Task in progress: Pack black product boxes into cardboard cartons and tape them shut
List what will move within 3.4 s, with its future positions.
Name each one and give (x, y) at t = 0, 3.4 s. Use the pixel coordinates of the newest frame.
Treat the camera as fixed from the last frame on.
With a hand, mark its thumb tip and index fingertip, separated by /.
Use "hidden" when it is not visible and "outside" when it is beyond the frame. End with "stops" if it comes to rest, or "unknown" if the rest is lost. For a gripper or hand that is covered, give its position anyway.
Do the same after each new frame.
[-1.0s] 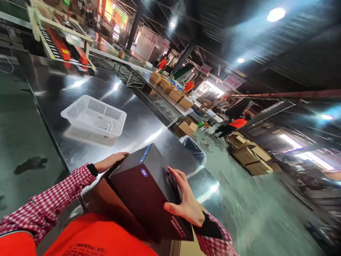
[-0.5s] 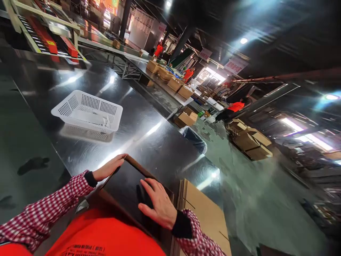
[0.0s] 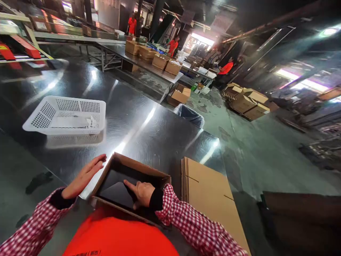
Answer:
left hand: (103, 164)/(107, 157) (112, 159)/(109, 161)
right hand: (132, 212)/(123, 180) (201, 232)/(194, 207)

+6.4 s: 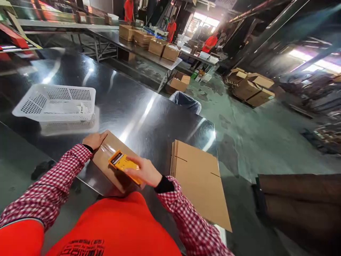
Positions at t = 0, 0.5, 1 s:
orange tape dispenser: (126, 168) (155, 206) (148, 196)
right hand: (123, 170)/(124, 158) (159, 219)/(155, 202) (150, 207)/(147, 192)

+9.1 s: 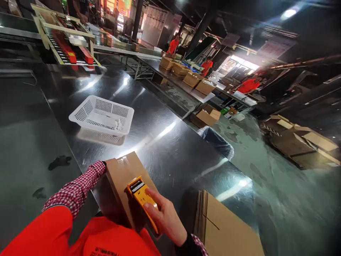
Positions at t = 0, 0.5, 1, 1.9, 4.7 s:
orange tape dispenser: (144, 201) (146, 202) (151, 214) (153, 234) (141, 182)
right hand: (145, 203)/(144, 191) (146, 204)/(145, 188) (153, 218)/(151, 199) (149, 233)/(146, 225) (141, 181)/(136, 171)

